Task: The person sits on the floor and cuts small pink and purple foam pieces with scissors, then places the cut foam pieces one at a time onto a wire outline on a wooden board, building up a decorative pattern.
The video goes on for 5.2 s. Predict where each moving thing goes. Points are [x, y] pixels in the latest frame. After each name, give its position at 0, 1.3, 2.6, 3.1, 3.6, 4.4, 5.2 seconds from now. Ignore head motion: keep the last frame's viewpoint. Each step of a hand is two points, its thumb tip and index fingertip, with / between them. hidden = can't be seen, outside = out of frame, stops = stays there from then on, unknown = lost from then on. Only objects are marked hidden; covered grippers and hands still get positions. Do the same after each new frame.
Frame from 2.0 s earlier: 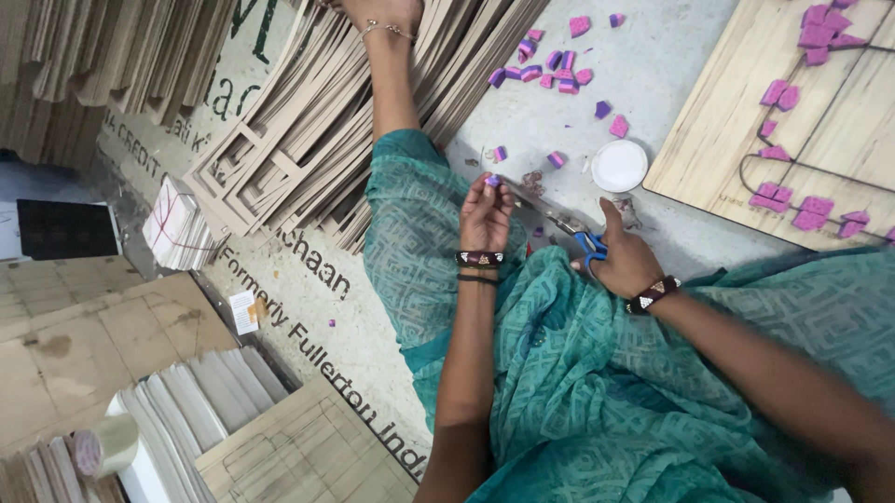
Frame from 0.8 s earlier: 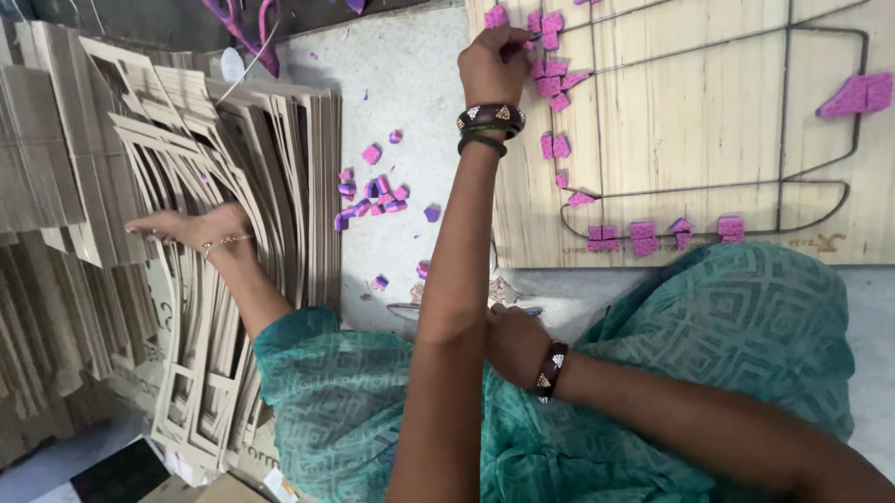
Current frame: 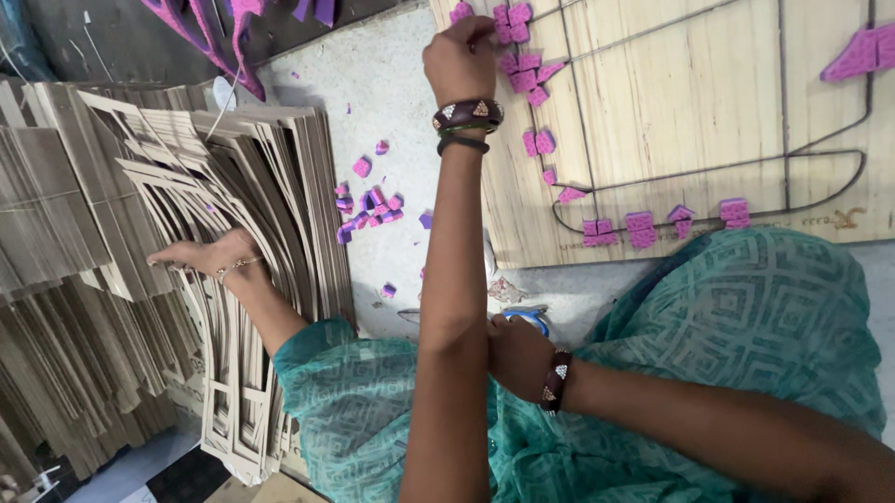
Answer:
small pink and purple foam wedge: [494, 38] hidden hidden hidden [499, 7] [487, 14] [487, 14]
left hand: [482, 35]/[490, 21] [483, 28]/[484, 20] [497, 7]/outside outside outside [529, 15]/outside [545, 23]/[539, 15]
right hand: [488, 355]/[482, 344] [483, 361]/[470, 352] [505, 353]/[493, 338] [509, 347]/[500, 329] [526, 325]/[517, 308] [516, 329]/[513, 310] [500, 336]/[489, 315]

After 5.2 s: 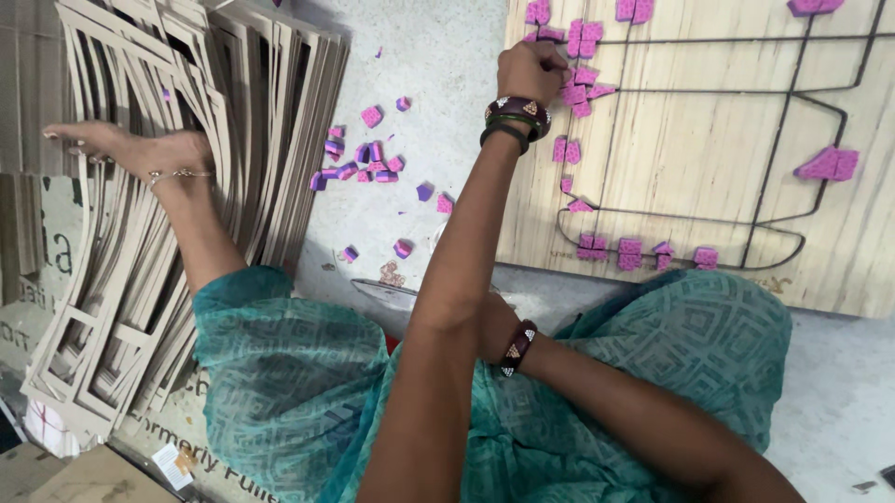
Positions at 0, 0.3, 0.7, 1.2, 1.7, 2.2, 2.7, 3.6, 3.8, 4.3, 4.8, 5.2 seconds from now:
left hand: [571, 66]/[569, 57] [550, 80]/[545, 72] [560, 91]/[548, 93] [548, 96]/[544, 97] [561, 90]/[553, 94] [348, 165]/[338, 163] [362, 276]/[359, 267] [391, 289]/[382, 280] [383, 295]/[376, 285] [376, 306]/[369, 295] [366, 306]/[361, 300] [388, 301]/[398, 299]
right hand: [442, 329]/[435, 307] [447, 323]/[449, 314] [437, 328]/[435, 310] [431, 332]/[422, 310] [438, 324]/[426, 299] [477, 303]/[457, 282] [518, 271]/[505, 245] [642, 91]/[675, 22] [660, 90]/[697, 22] [670, 105]/[718, 21] [751, 67]/outside [849, 13]/outside

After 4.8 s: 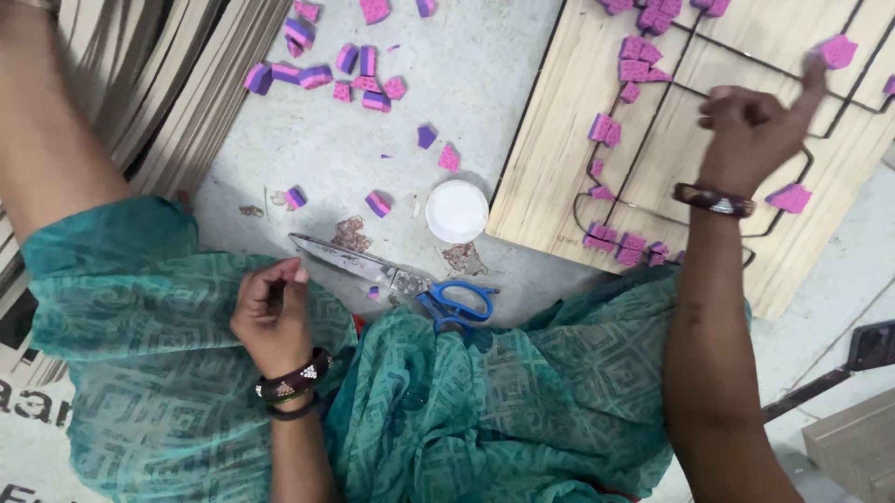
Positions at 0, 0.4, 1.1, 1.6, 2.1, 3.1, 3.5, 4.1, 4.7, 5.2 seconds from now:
small pink and purple foam piece: [295, 198] [295, 198] [295, 198] [295, 198] [295, 198] [272, 198] [312, 213] [385, 247] [386, 250] [385, 238]
left hand: [302, 272]/[296, 263] [330, 268]/[342, 265] [422, 315]/[416, 315] [336, 293]/[339, 291] [282, 281]/[274, 273] [275, 195]/[258, 174] [308, 215]/[300, 193] [367, 239]/[369, 218] [366, 243]/[366, 228] [366, 233]/[365, 219]
right hand: [732, 101]/[810, 59] [827, 83]/[859, 63] [459, 302]/[436, 264] [407, 300]/[387, 264] [402, 298]/[379, 257] [417, 305]/[392, 262] [416, 307]/[396, 258] [418, 310]/[394, 246] [424, 300]/[404, 248] [439, 301]/[422, 261]

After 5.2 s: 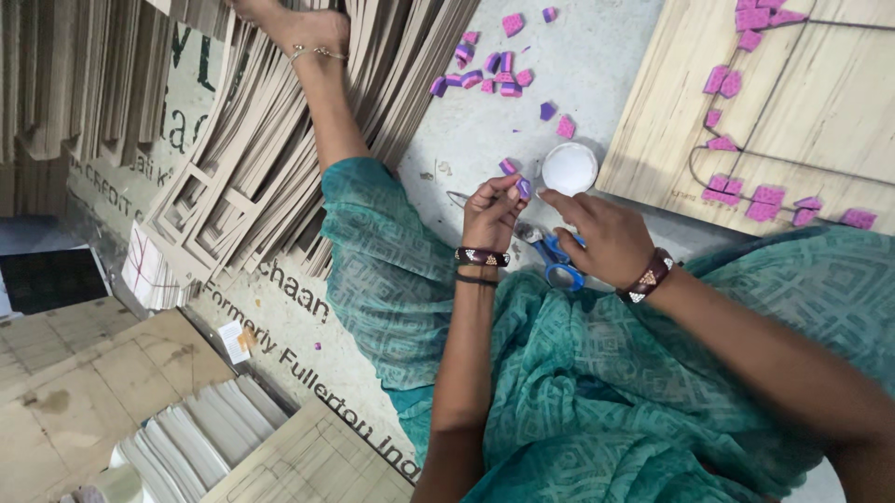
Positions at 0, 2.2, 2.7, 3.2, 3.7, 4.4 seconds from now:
small pink and purple foam piece: [523, 189] [706, 54] [726, 45] [734, 42] stops
left hand: [513, 192]/[513, 180] [686, 48]/[692, 37] [711, 37]/[719, 25] [496, 189]/[499, 191] [538, 246]/[539, 237] [585, 297]/[588, 288]

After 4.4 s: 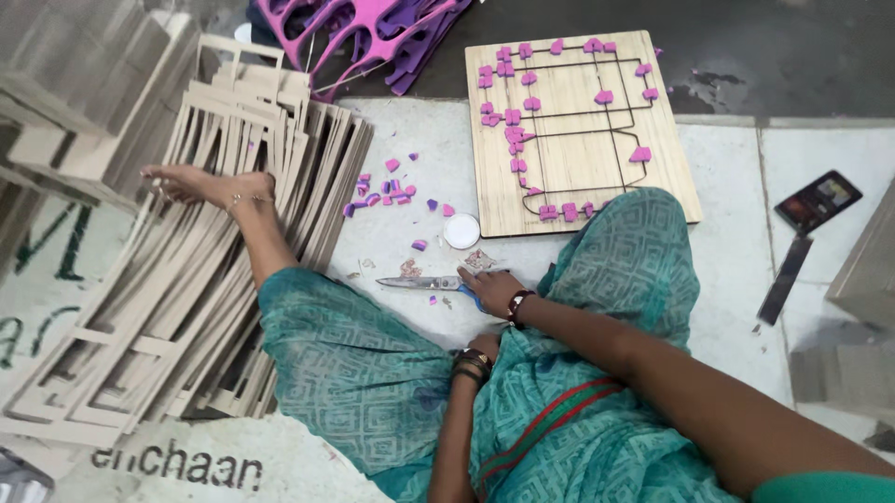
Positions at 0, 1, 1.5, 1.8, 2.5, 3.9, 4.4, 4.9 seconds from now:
left hand: [511, 330]/[509, 327] [479, 345]/[477, 339] [502, 362]/[501, 342] [406, 318]/[409, 307] [354, 226]/[354, 221] [342, 241]/[341, 241] [339, 237]/[339, 240] [332, 238]/[332, 236]

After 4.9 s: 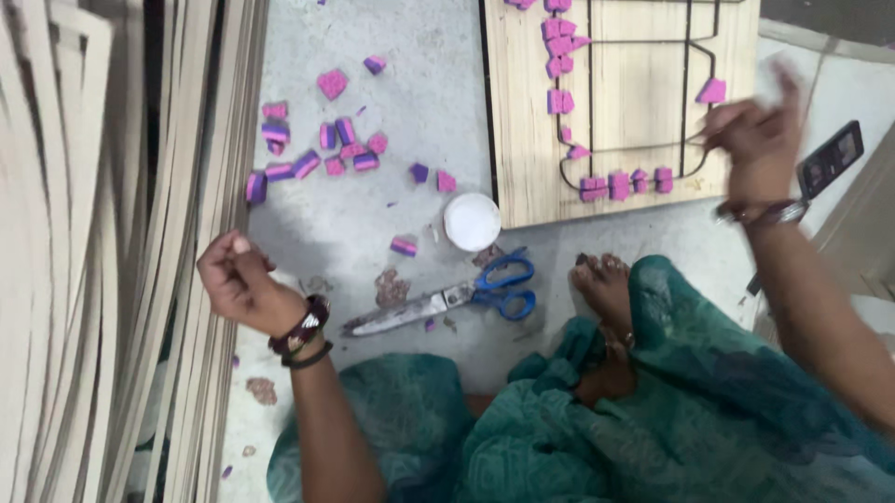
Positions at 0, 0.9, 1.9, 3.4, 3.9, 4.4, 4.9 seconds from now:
left hand: [238, 241]/[235, 234] [259, 285]/[248, 278] [229, 305]/[220, 298] [283, 284]/[279, 268] [375, 220]/[377, 203] [314, 176]/[312, 148] [340, 177]/[338, 151]
right hand: [721, 122]/[756, 87] [486, 303]/[455, 271] [500, 292]/[508, 246] [522, 265]/[534, 252] [524, 270]/[527, 255] [533, 326]/[506, 290] [546, 327]/[518, 286]

